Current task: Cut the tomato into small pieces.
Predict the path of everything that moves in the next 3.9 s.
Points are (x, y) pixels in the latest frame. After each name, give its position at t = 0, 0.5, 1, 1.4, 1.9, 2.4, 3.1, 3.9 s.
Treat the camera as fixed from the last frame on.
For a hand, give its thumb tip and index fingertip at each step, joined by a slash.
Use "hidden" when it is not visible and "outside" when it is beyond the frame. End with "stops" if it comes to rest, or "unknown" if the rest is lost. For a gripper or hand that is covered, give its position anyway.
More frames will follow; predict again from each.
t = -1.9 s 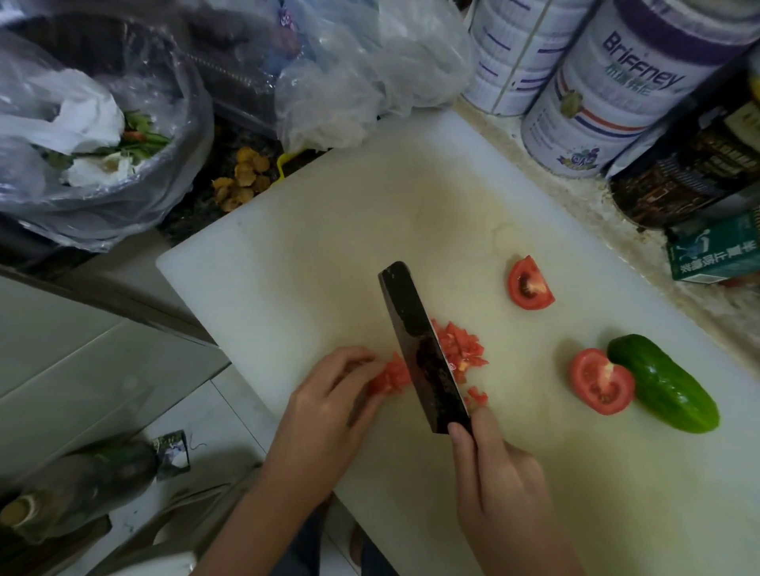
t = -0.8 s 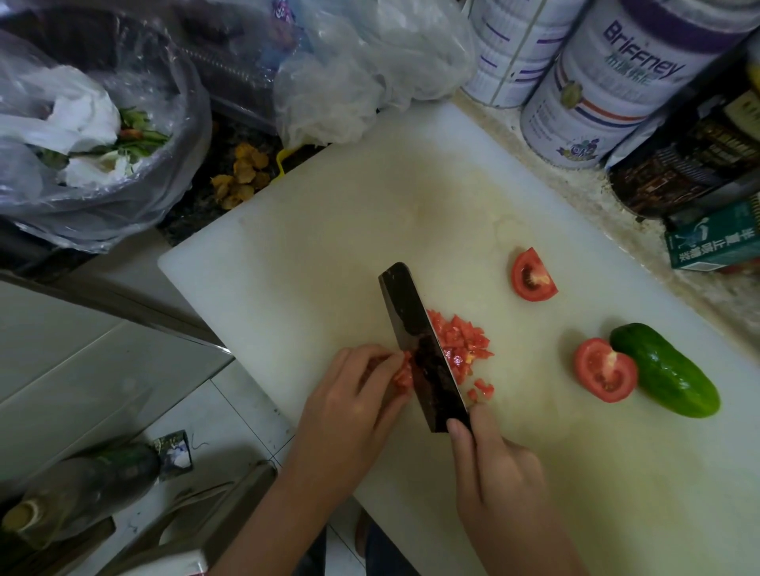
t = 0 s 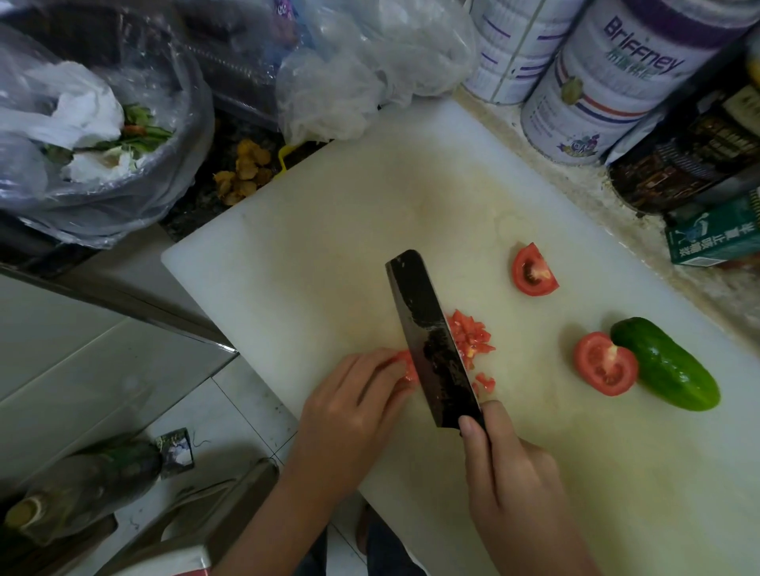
black kitchen cleaver: (436, 344) (428, 346) (415, 352) (413, 328) (430, 308) (417, 329) (387, 303) (430, 314)
left hand: (407, 382)/(399, 360) (400, 376)/(400, 372) (400, 379)/(403, 368) (403, 379)/(403, 371) (400, 367)/(399, 363) (388, 369)/(387, 354) (393, 373)/(393, 358) (395, 369)/(396, 360)
right hand: (459, 421)/(462, 431) (454, 417)/(459, 429) (446, 410)/(452, 428) (435, 394)/(444, 405) (454, 365)/(458, 366) (445, 400)/(449, 398) (419, 372)/(427, 379) (450, 375)/(456, 384)

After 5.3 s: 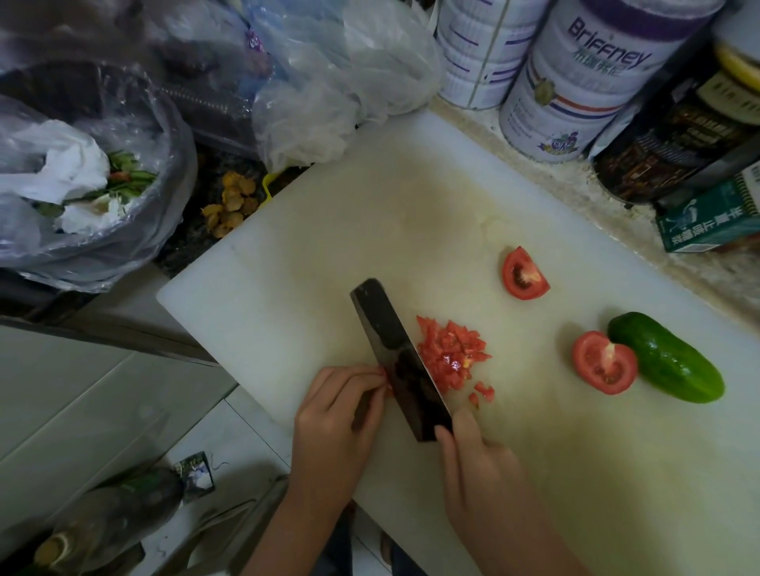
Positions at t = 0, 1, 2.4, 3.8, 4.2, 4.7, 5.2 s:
black kitchen cleaver: (403, 363) (385, 362) (497, 366) (492, 362) (486, 361) (489, 262) (501, 208)
pile of diced tomato: (449, 353) (449, 353) (456, 376) (493, 350) (483, 351) (474, 248) (473, 223)
left hand: (382, 384)/(381, 378) (371, 382)/(373, 377) (410, 386)/(418, 355) (474, 332)/(444, 303) (463, 333)/(451, 301) (476, 230)/(484, 204) (494, 183)/(503, 177)
right hand: (436, 421)/(438, 429) (422, 416)/(429, 429) (529, 451)/(532, 464) (527, 419)/(492, 428) (496, 414)/(471, 423) (492, 306)/(476, 332) (494, 241)/(476, 258)

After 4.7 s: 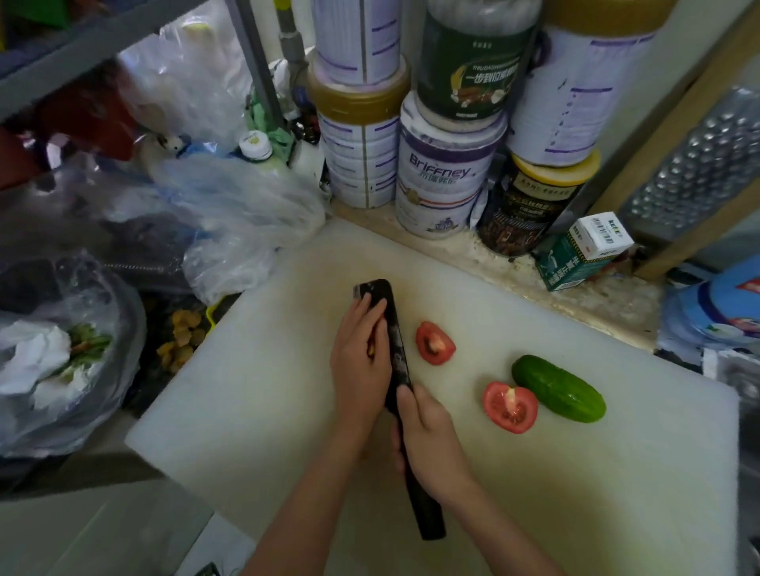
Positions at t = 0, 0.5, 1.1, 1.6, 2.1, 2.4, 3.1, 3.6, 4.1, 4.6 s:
black kitchen cleaver: (391, 350) (398, 298) (419, 315) (353, 452) (348, 331) (352, 379) (365, 316) (418, 300) (463, 318) (491, 358)
pile of diced tomato: (372, 347) (375, 322) (379, 296) stops
left hand: (379, 323)/(383, 298) (393, 274)/(403, 263) (360, 264)/(369, 252) (285, 343)/(290, 324) (273, 399)/(273, 370) (276, 395)/(275, 363) (284, 367)/(291, 345) (371, 369)/(380, 346) (414, 347)/(413, 327) (446, 363)/(427, 326)
right hand: (399, 387)/(392, 412) (397, 327)/(386, 343) (435, 366)/(435, 393) (409, 470)/(416, 473) (389, 346)/(395, 341) (409, 404)/(417, 409) (396, 347)/(408, 342) (436, 352)/(447, 358) (469, 377)/(476, 384) (504, 424)/(516, 405)

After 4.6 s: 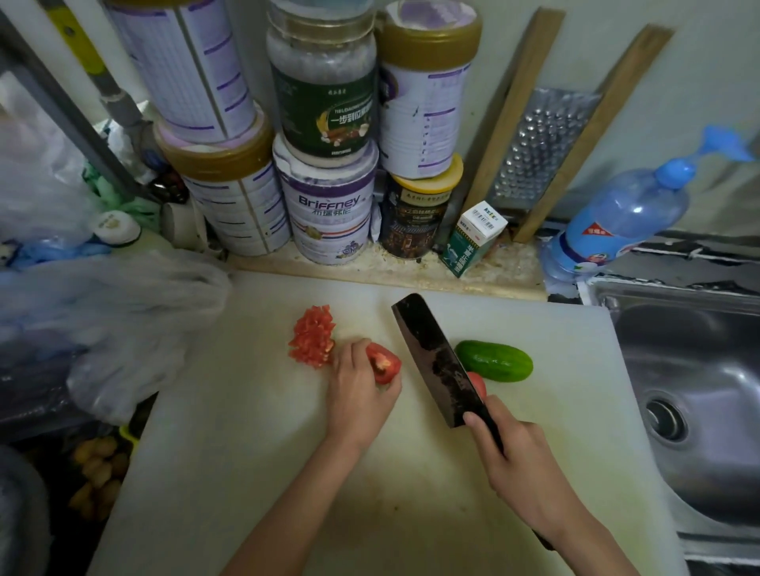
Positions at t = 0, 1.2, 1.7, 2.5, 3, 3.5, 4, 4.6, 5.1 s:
black kitchen cleaver: (437, 362) (375, 448) (370, 461) (378, 460) (349, 437) (356, 440) (370, 457) (350, 450) (352, 444)
tomato quarter wedge: (381, 362) (347, 464) (343, 462) (342, 463) (343, 469) (340, 468) stops
left hand: (398, 377)/(370, 350) (368, 475)/(340, 445) (364, 475)/(333, 440) (365, 470)/(338, 440) (366, 478)/(339, 445) (362, 476)/(333, 436) stops
right hand: (469, 418)/(470, 394) (427, 496)/(419, 487) (414, 494)/(428, 508) (436, 534)/(438, 510) (392, 485)/(404, 487) (401, 493)/(417, 500) (413, 515)/(424, 514) (401, 510)/(409, 502) (429, 552)/(415, 504)

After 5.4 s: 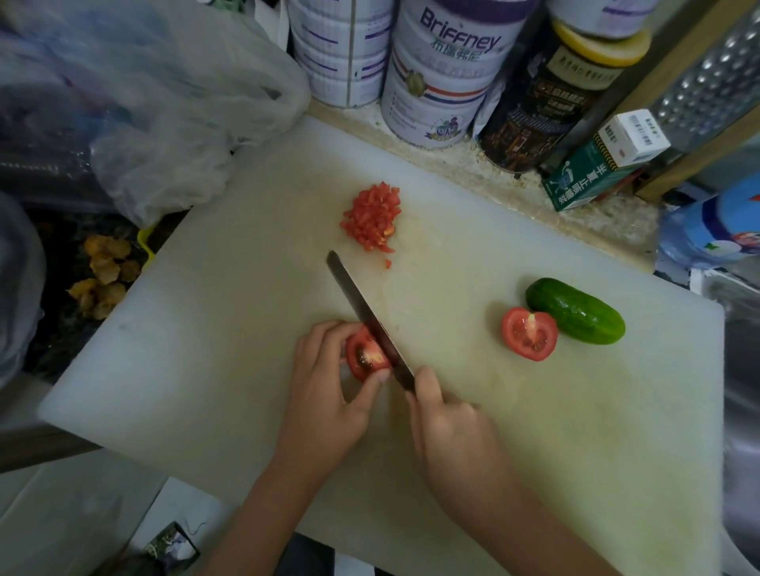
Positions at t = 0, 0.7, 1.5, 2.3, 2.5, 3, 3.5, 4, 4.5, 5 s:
black kitchen cleaver: (372, 323) (393, 335) (401, 335) (382, 326) (385, 340) (377, 342) (380, 345) (379, 333) (386, 327) (380, 334)
left hand: (386, 370)/(368, 328) (387, 378)/(369, 333) (385, 377)/(366, 323) (380, 376)/(360, 326) (382, 376)/(363, 331) (377, 375)/(361, 330) (376, 370)/(361, 332) (374, 379)/(364, 340) (350, 364)/(346, 327) (347, 364)/(356, 337)
right hand: (412, 404)/(422, 397) (423, 398)/(429, 404) (438, 418)/(445, 433) (420, 400)/(428, 407) (422, 416)/(434, 422) (413, 424)/(426, 426) (405, 428)/(419, 423) (401, 406)/(410, 407) (414, 410)/(426, 422) (408, 409)/(417, 418)

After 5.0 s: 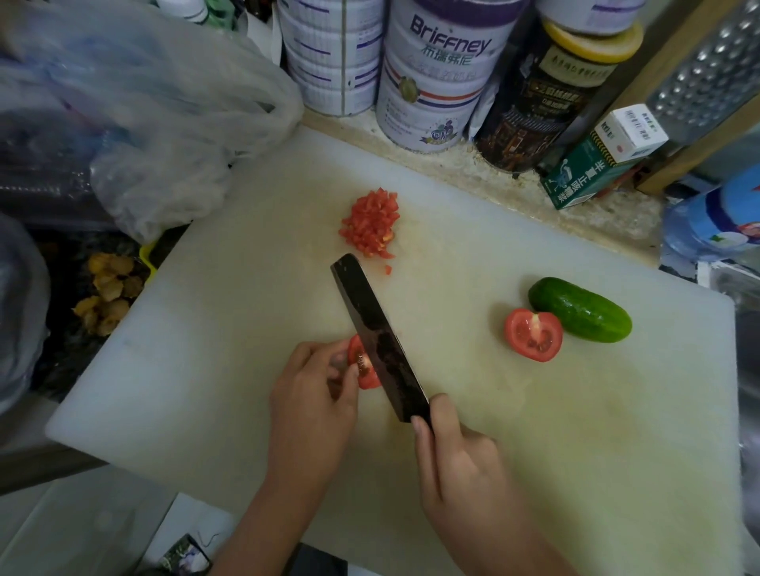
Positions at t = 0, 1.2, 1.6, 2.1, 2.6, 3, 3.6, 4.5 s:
black kitchen cleaver: (381, 341) (351, 307) (379, 356) (368, 318) (363, 334) (360, 334) (356, 323) (357, 306)
tomato quarter wedge: (363, 362) (361, 365) (362, 365) (359, 365) (360, 374) (360, 376) (359, 376) (366, 384)
right hand: (412, 416)/(422, 425) (379, 373)/(392, 362) (402, 430)/(411, 435) (390, 397)/(403, 405) (386, 408)/(397, 412) (381, 408)/(391, 417) (376, 391)/(385, 389) (379, 358)/(388, 344)

